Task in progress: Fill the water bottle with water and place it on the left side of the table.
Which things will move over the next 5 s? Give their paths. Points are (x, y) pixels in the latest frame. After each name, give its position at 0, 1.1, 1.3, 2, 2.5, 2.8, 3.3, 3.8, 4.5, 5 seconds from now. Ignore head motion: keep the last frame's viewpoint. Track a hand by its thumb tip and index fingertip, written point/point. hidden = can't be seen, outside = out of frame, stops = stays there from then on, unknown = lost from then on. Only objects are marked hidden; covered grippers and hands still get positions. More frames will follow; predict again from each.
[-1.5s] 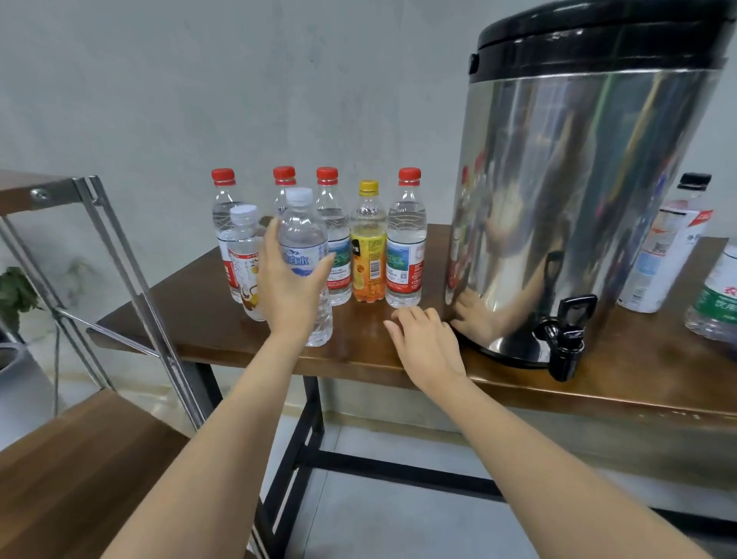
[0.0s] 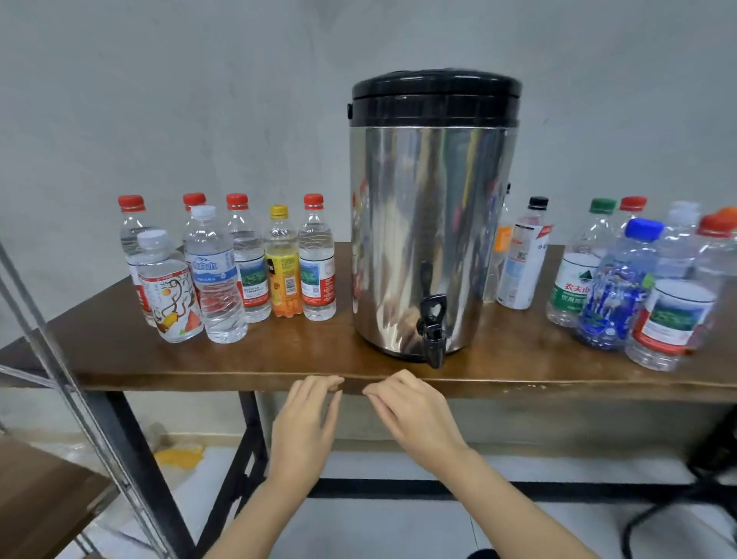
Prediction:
blue drink bottle: (617, 290) (617, 290) (618, 310) (554, 308) (550, 315) (539, 338) (479, 385) (450, 436) (430, 423) (430, 422)
blue bottle cap: (644, 229) (644, 229) (631, 232) (578, 245) (583, 252) (602, 273) (541, 331) (520, 335) (496, 363) (502, 368)
left hand: (338, 394)/(341, 384) (547, 340)/(530, 315) (547, 339)/(530, 312) (568, 346)/(505, 281) (560, 352)/(512, 295) (554, 382)/(510, 315) (496, 427)/(457, 359) (470, 478)/(437, 418) (457, 452)/(420, 410) (460, 436)/(411, 385)
right hand: (373, 392)/(368, 392) (612, 252)/(635, 202) (611, 251)/(626, 215) (560, 254)/(577, 211) (561, 257)/(550, 239) (534, 285)/(541, 268) (504, 338)/(490, 312) (499, 341)/(497, 320) (482, 363)/(481, 347) (474, 316)/(475, 294)

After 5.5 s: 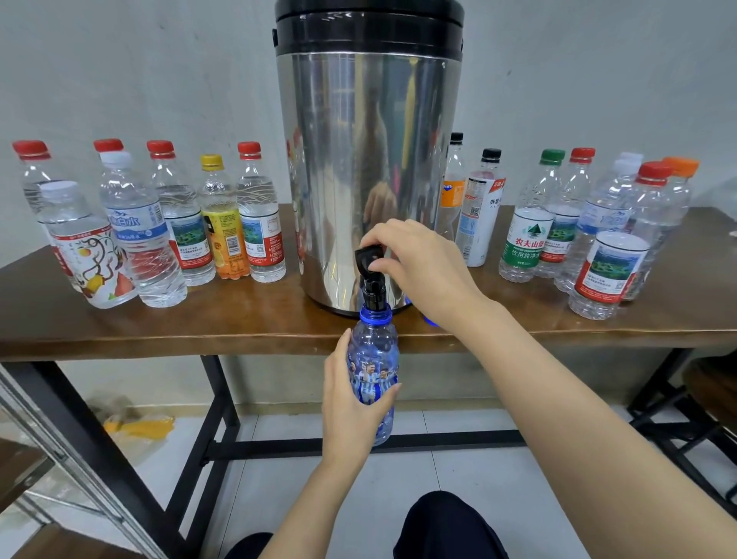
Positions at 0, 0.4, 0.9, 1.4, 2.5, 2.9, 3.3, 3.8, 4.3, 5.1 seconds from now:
black dispenser tap lever: (370, 258) (373, 261) (386, 280) (397, 297) (391, 279) stops
right hand: (372, 255)/(361, 244) (377, 260)/(374, 251) (397, 275)/(393, 277) (370, 307)/(397, 298) (398, 285)/(396, 288) stops

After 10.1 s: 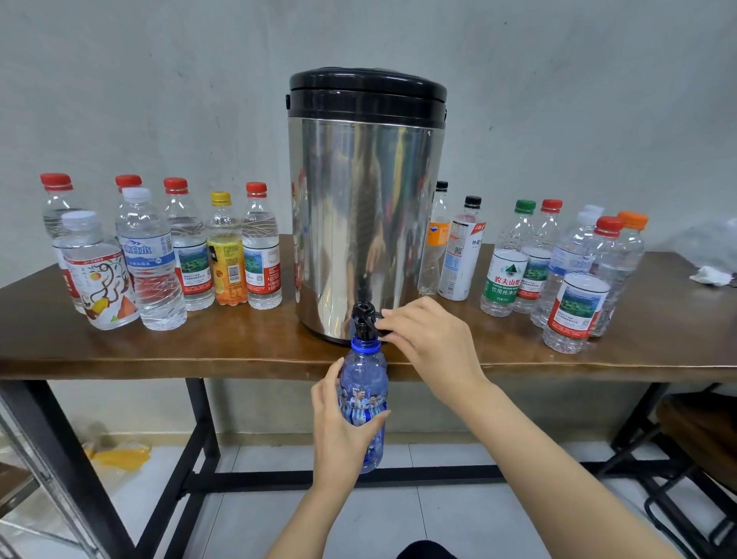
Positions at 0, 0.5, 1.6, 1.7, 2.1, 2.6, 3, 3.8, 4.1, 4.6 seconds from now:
blue drink bottle: (364, 403) (365, 403) (353, 428) (346, 428) (300, 411) (224, 420) (200, 428) (185, 420) (186, 418) (161, 304)
blue bottle cap: (415, 343) (415, 343) (423, 347) (422, 330) (309, 304) (215, 336) (189, 341) (167, 336) (170, 337) (135, 221)
black dispenser tap lever: (379, 324) (364, 304) (361, 292) stops
left hand: (389, 415)/(348, 361) (389, 415)/(350, 362) (377, 443)/(339, 388) (371, 444)/(331, 387) (329, 426)/(281, 360) (259, 435)/(204, 364) (239, 437)/(178, 368) (223, 429)/(162, 363) (222, 429)/(162, 366) (197, 315)/(125, 255)
right hand: (387, 330)/(382, 321) (373, 292)/(365, 299) (416, 352)/(408, 336) (416, 337)/(411, 318) (317, 314)/(293, 287) (232, 339)/(201, 321) (164, 347)/(212, 330) (168, 336)/(163, 300) (172, 346)/(166, 309) (200, 362)/(210, 298)

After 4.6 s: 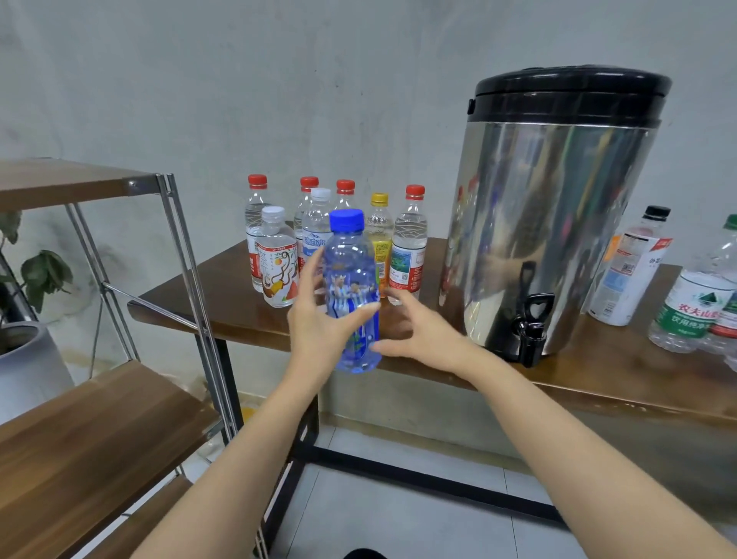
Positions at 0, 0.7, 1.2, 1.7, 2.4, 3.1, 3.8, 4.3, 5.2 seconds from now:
blue drink bottle: (351, 294) (361, 268) (356, 261) (365, 267) stops
blue bottle cap: (347, 219) (363, 211) (357, 207) stops
clear bottle with red and white label: outside outside outside outside outside outside (702, 364) (581, 414) (491, 426)
red bottle cap: outside outside outside outside outside outside (709, 264) (549, 313) (458, 332)
left hand: (378, 307)/(326, 247) (306, 280)/(282, 267) (309, 280)/(285, 267) (373, 340)/(373, 324) (646, 369)/(643, 356) (639, 371)/(628, 355) (678, 240)/(695, 243) (563, 299)/(573, 285) (472, 328)/(463, 314)
right hand: (371, 350)/(378, 291) (342, 298)/(379, 265) (339, 290)/(379, 259) (413, 354)/(408, 338) outside outside (616, 359)/(715, 289) (501, 405)/(585, 333) (455, 424)/(497, 365)

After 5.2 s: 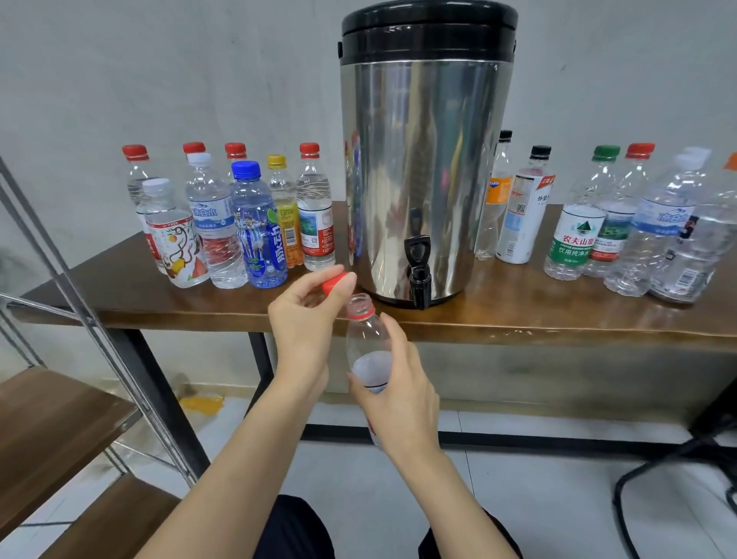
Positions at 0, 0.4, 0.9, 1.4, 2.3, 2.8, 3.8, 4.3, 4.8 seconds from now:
black dispenser tap lever: (417, 250) (417, 250) (417, 250) (418, 252) (409, 279) (397, 279) stops
clear bottle with red and white label: (371, 367) (433, 385) (423, 371) stops
left hand: (350, 277)/(340, 264) (353, 287)/(344, 279) (393, 248)/(392, 222) (418, 255)/(426, 236) (424, 292)/(423, 282) (399, 285)/(404, 284) stops
right hand: (350, 372)/(384, 311) (410, 380)/(450, 334) (403, 368)/(439, 322) (401, 363)/(438, 319) stops

